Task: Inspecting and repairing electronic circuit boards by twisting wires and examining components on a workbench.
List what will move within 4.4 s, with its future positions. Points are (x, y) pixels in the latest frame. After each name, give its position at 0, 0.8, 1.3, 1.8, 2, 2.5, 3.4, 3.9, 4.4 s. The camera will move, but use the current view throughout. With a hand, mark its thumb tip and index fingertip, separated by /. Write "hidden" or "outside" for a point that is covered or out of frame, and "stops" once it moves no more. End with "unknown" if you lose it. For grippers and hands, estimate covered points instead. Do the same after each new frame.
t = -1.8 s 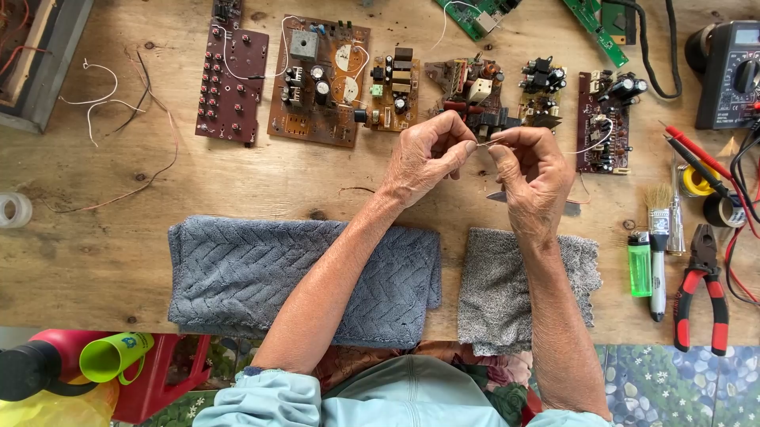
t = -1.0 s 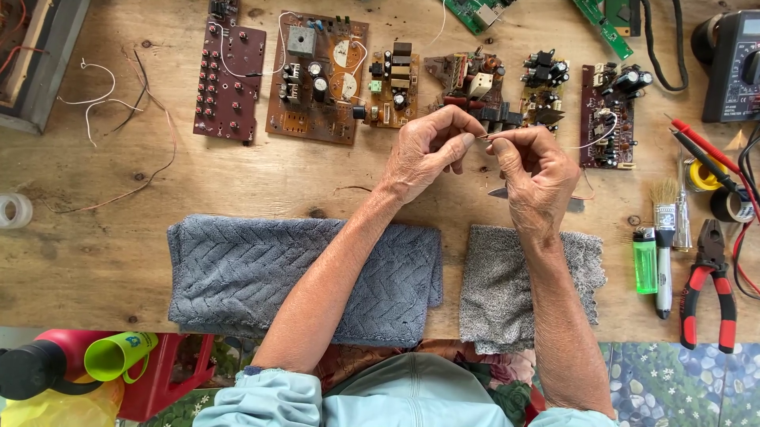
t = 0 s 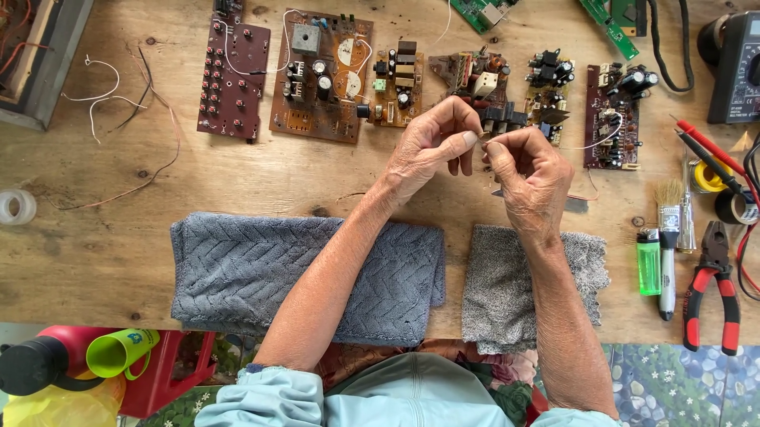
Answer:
right hand: (484, 139)/(487, 147) (494, 141)/(497, 145) (482, 145)/(486, 150) (494, 136)/(496, 138) (497, 135)/(500, 138) (492, 135)/(495, 143) stops

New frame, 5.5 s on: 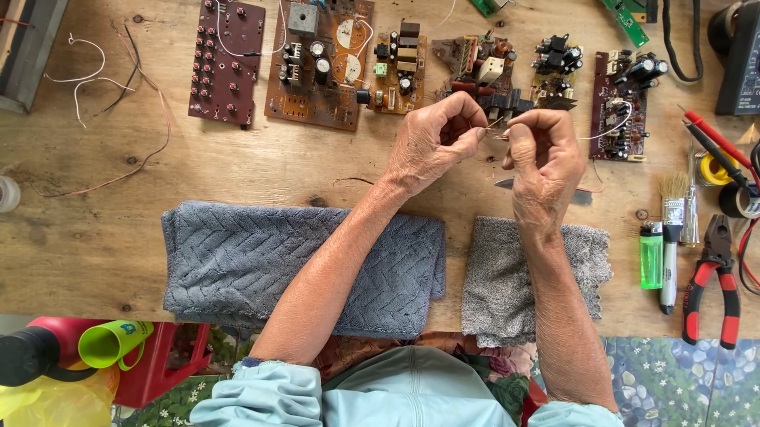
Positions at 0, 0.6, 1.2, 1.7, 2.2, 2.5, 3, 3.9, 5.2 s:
right hand: (515, 119)/(513, 123) (489, 127)/(496, 129) (494, 124)/(501, 127) (491, 126)/(495, 128) (502, 118)/(503, 124) (505, 119)/(510, 126) (511, 118)/(523, 114) (492, 127)/(500, 118) (504, 126)/(510, 126)

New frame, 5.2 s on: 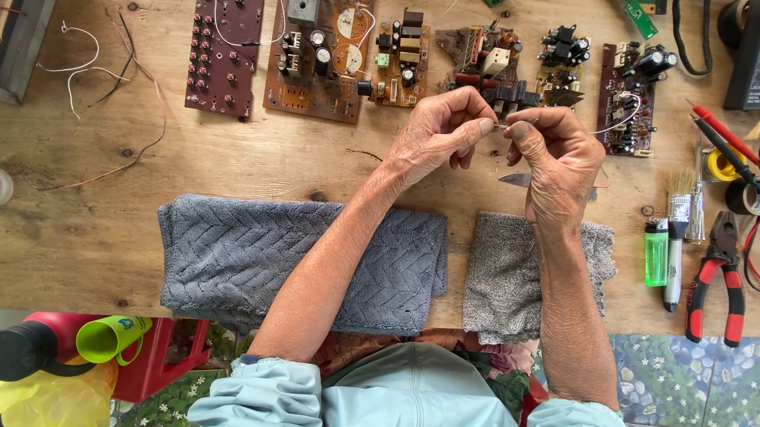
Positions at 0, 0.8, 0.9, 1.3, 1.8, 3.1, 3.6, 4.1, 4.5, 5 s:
left hand: (494, 126)/(495, 127) (491, 127)/(495, 123) (492, 127)/(493, 122) (492, 129)/(492, 127) (492, 125)/(495, 124) (480, 112)/(480, 118) stops
right hand: (510, 119)/(516, 119) (510, 119)/(518, 120) (508, 119)/(517, 119) (508, 120)/(517, 123) (510, 116)/(519, 124) (491, 131)/(513, 115) (498, 124)/(510, 120) (498, 122)/(507, 121) (507, 120)/(507, 122) (509, 120)/(506, 122)

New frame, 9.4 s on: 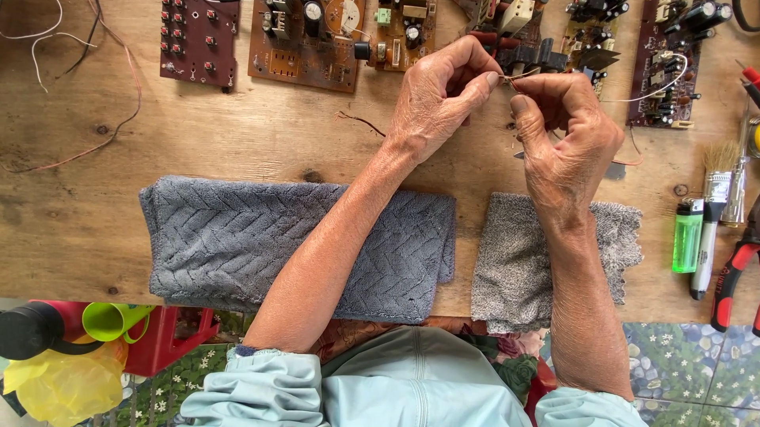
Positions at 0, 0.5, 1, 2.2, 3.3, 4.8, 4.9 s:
right hand: (517, 92)/(518, 89) (516, 93)/(517, 90) (512, 94)/(516, 89) (510, 93)/(515, 89) (507, 96)/(514, 88) (502, 101)/(504, 95) (501, 102)/(505, 97)

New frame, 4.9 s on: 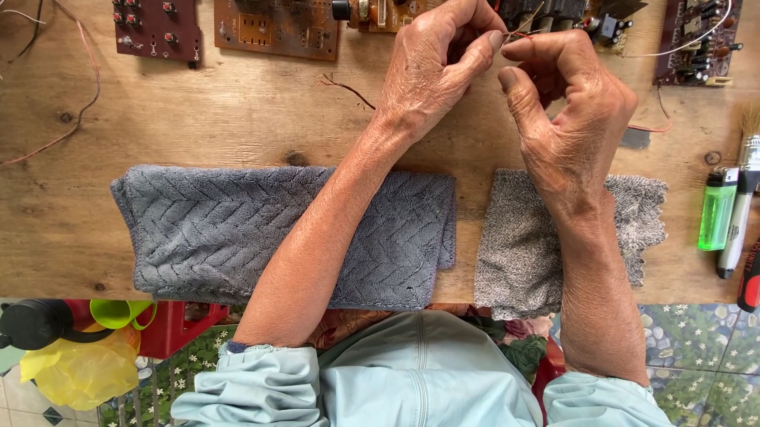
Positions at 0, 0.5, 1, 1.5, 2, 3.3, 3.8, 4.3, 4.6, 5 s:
thin dark and copper wire: (511, 34) (510, 34) (511, 34) (510, 33) (511, 34) (511, 35) (510, 37) (508, 37) (507, 39) (350, 91)
left hand: (496, 39)/(498, 43) (495, 41)/(501, 45) (496, 41)/(499, 44) (495, 41)/(499, 40) (496, 43)/(500, 44) (494, 39)/(500, 38) (493, 38)/(471, 62) (492, 36)/(463, 64) (481, 43)/(471, 61) (475, 44)/(461, 59)
right hand: (506, 63)/(511, 56) (505, 64)/(504, 61) (502, 63)/(504, 61) (502, 64)/(501, 61) (500, 65)/(499, 63) (495, 63)/(496, 64) (492, 72)/(497, 65) (490, 73)/(496, 67) stops

